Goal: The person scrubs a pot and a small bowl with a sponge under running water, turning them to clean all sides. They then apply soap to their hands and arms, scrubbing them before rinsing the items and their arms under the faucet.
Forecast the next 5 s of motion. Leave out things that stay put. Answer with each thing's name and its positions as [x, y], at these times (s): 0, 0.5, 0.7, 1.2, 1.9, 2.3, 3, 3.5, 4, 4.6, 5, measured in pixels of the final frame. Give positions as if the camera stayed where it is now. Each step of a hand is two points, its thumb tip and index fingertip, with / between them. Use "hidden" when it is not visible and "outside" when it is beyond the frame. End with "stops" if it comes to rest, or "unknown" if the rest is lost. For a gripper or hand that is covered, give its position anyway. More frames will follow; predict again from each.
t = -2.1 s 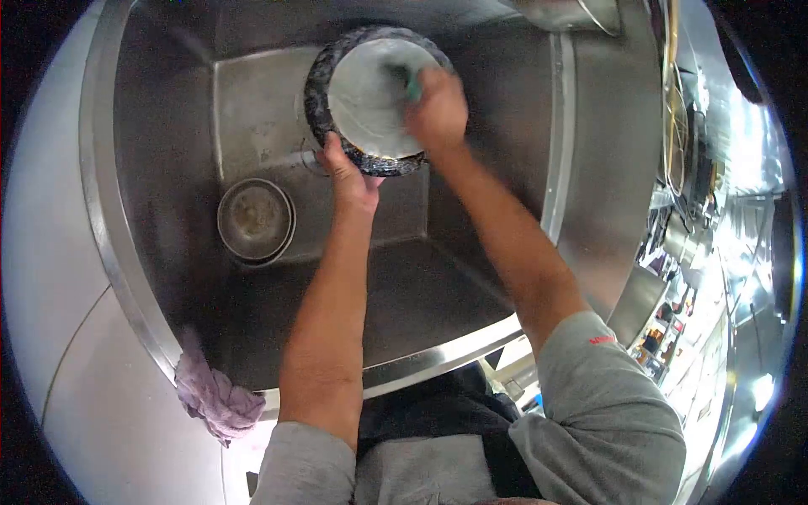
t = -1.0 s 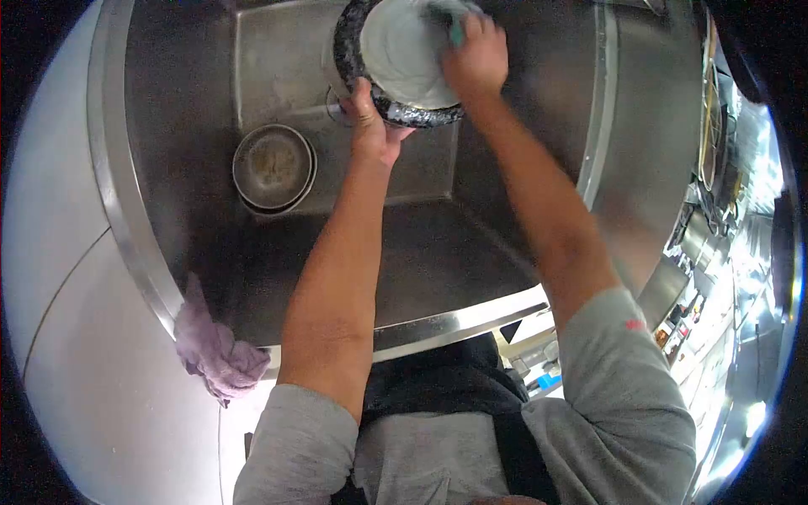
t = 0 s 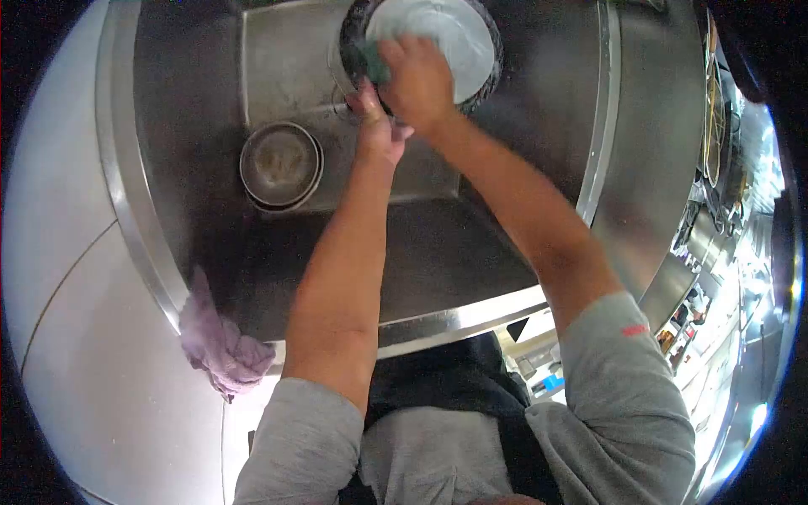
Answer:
large metal pot: [422, 50] [423, 49] [418, 53] [406, 55] [398, 65] [403, 53] [421, 48] [434, 83] [424, 77] [391, 90] [392, 92]
green scouring sponge: [371, 61] [437, 79] [467, 26] [447, 34] [479, 34] [484, 15] [561, 15] outside hidden [360, 7] [333, 4]
left hand: [358, 75]/[378, 71] [359, 71]/[388, 70] [363, 76]/[382, 77] [317, 109]/[337, 112] [329, 104]/[338, 101] [333, 94]/[336, 95] [326, 38]/[362, 49] [409, 78]/[390, 90] [374, 58]/[361, 94] [342, 101]/[341, 119] [331, 79]/[330, 108]
right hand: [385, 72]/[383, 47] [447, 83]/[450, 59] [469, 59]/[480, 32] [445, 48]/[449, 22] [471, 38]/[486, 24] [490, 22]/[493, 24] [551, 24]/[563, 24] outside unknown

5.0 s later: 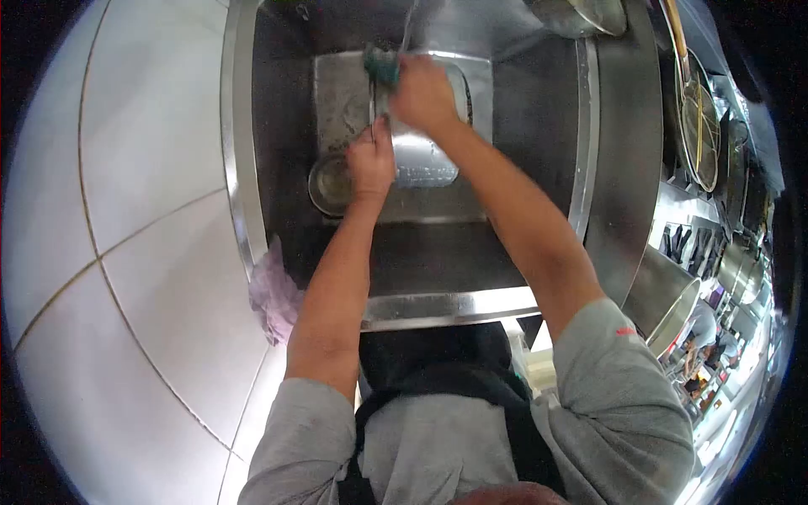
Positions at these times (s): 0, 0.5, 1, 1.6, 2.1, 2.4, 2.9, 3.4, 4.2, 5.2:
large metal pot: [423, 129] [415, 121] [413, 120] [398, 127] [401, 97] [408, 101] [420, 133] [417, 135] [410, 141] [411, 128]
green scouring sponge: [383, 66] [398, 54] [384, 57] [357, 85] [374, 83] [388, 102] [421, 52] [390, 60] [394, 76] [388, 90]
left hand: [382, 119]/[382, 138] [375, 125]/[375, 152] [367, 121]/[368, 130] [359, 123]/[353, 150] [361, 100]/[361, 113] [370, 59]/[361, 72] [390, 99]/[379, 117] [374, 100]/[366, 116] [363, 124]/[365, 132] [345, 110]/[355, 124]
right hand: [400, 95]/[397, 74] [403, 72]/[407, 63] [396, 78]/[398, 64] [372, 102]/[359, 83] [394, 70]/[395, 56] [397, 101]/[402, 79] [418, 70]/[430, 65] [400, 78]/[396, 61] [411, 98]/[417, 82] [412, 97]/[409, 73]

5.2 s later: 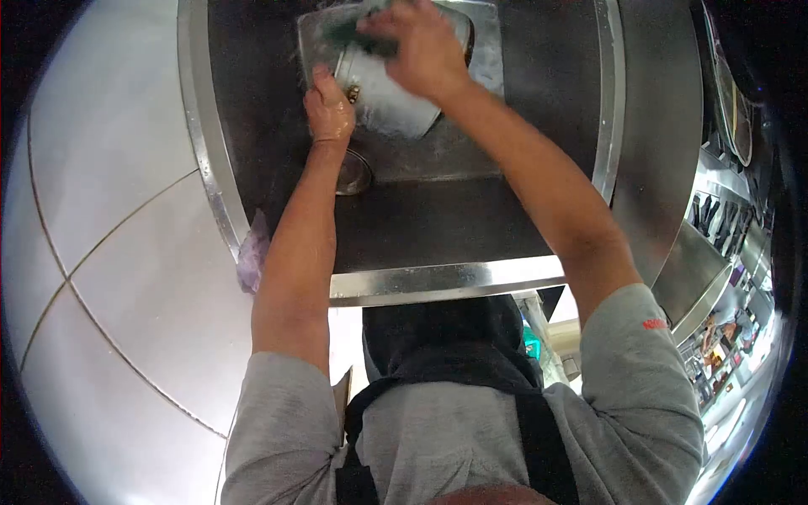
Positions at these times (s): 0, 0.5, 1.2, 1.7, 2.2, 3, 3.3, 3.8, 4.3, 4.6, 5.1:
large metal pot: [401, 78] [400, 79] [403, 84] [409, 68] [422, 68] [444, 70] [440, 83] [447, 79] [458, 89] [459, 73] [467, 133]
green scouring sponge: [364, 38] [384, 36] [390, 2] hidden hidden outside [466, 26] [459, 5] [444, 34] [493, 39] [439, 125]
left hand: [320, 66]/[337, 80] [324, 82]/[339, 104] [351, 50]/[347, 72] [359, 14]/[357, 23] unknown
right hand: [393, 41]/[387, 16] [405, 52]/[396, 32] [403, 34]/[401, 21] unknown

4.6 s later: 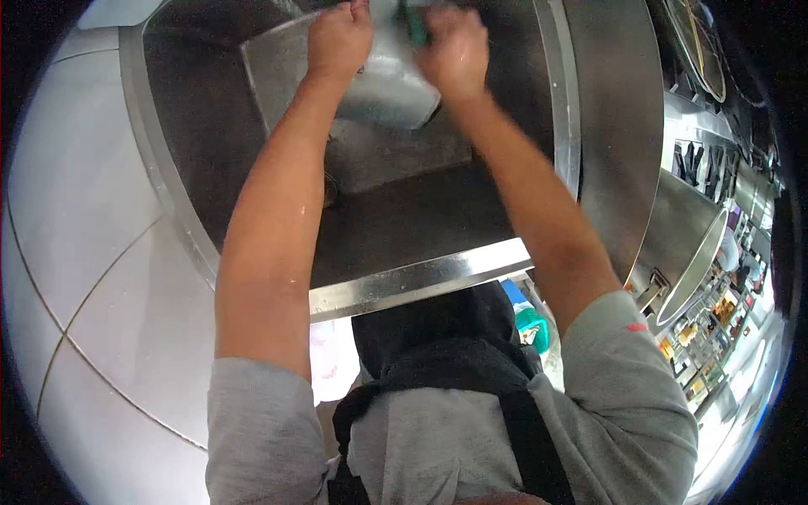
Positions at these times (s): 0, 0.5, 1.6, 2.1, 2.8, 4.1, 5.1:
large metal pot: [391, 68] [406, 128] [403, 132] [414, 132] [412, 129] [409, 116] [360, 56]
green scouring sponge: [417, 25] [386, 123] [409, 178] [425, 67] [407, 77] [425, 74] hidden
left hand: [365, 8]/[355, 18] [425, 194]/[407, 186] [347, 89]/[343, 83] [355, 77]/[358, 86] [367, 88]/[363, 89] [350, 107]/[346, 98] outside
right hand: [421, 29]/[431, 17] [406, 131]/[407, 116] [407, 164]/[406, 158] [391, 84]/[389, 83] [403, 104]/[410, 104] [408, 94]/[417, 81] outside

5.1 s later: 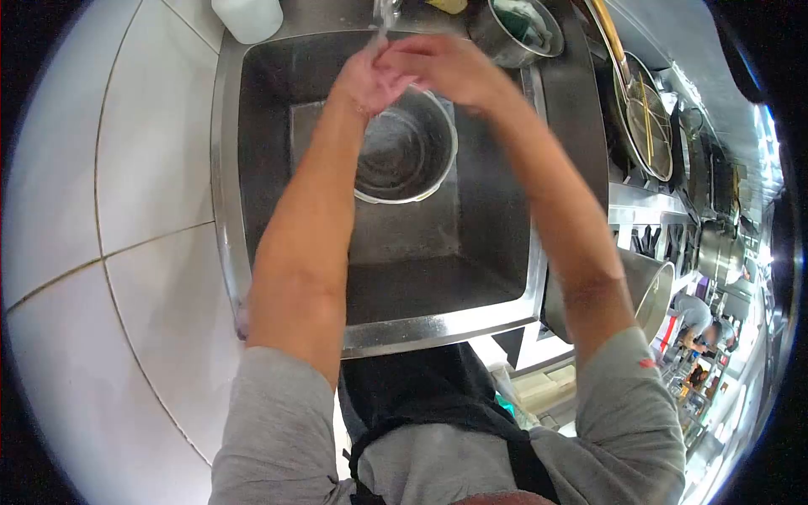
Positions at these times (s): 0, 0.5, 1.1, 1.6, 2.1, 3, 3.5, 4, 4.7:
large metal pot: [398, 145] [398, 145] [398, 145] [398, 145] [398, 145] [359, 123] [329, 135] [347, 145] [363, 151]
left hand: [379, 46]/[397, 52] [345, 55]/[355, 51] [470, 262]/[456, 186] [347, 93]/[352, 79] [434, 172]/[433, 145] [372, 132]/[352, 106] [371, 141]/[350, 107] [366, 161]/[344, 116] [364, 159]/[335, 115]
right hand: [399, 53]/[390, 50] [336, 49]/[340, 59] [353, 81]/[361, 80] [364, 68]/[353, 67] [369, 83]/[360, 80] [381, 120]/[365, 126] [361, 77]/[348, 86] [354, 91]/[348, 94] [347, 119]/[347, 125]

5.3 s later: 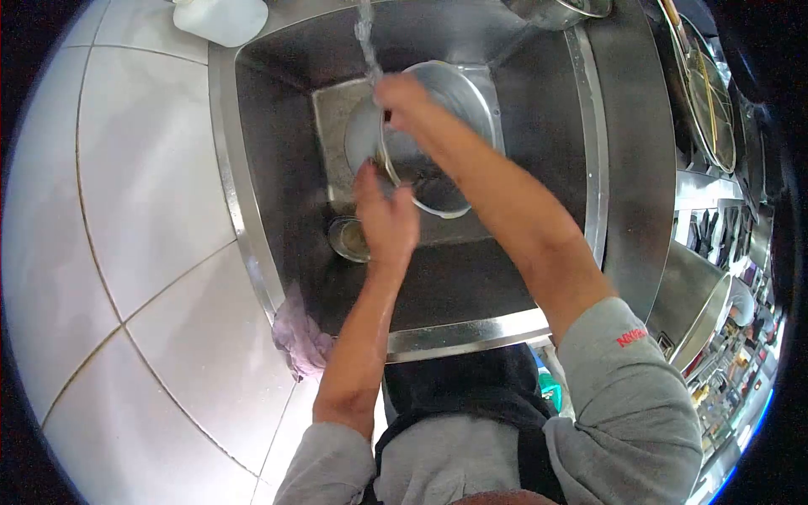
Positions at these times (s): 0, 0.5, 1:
left hand: [392, 182]/[364, 158] [396, 158]/[388, 125] [407, 203]/[385, 173]
right hand: [375, 89]/[374, 95] [415, 190]/[414, 179] [367, 26]/[347, 36]

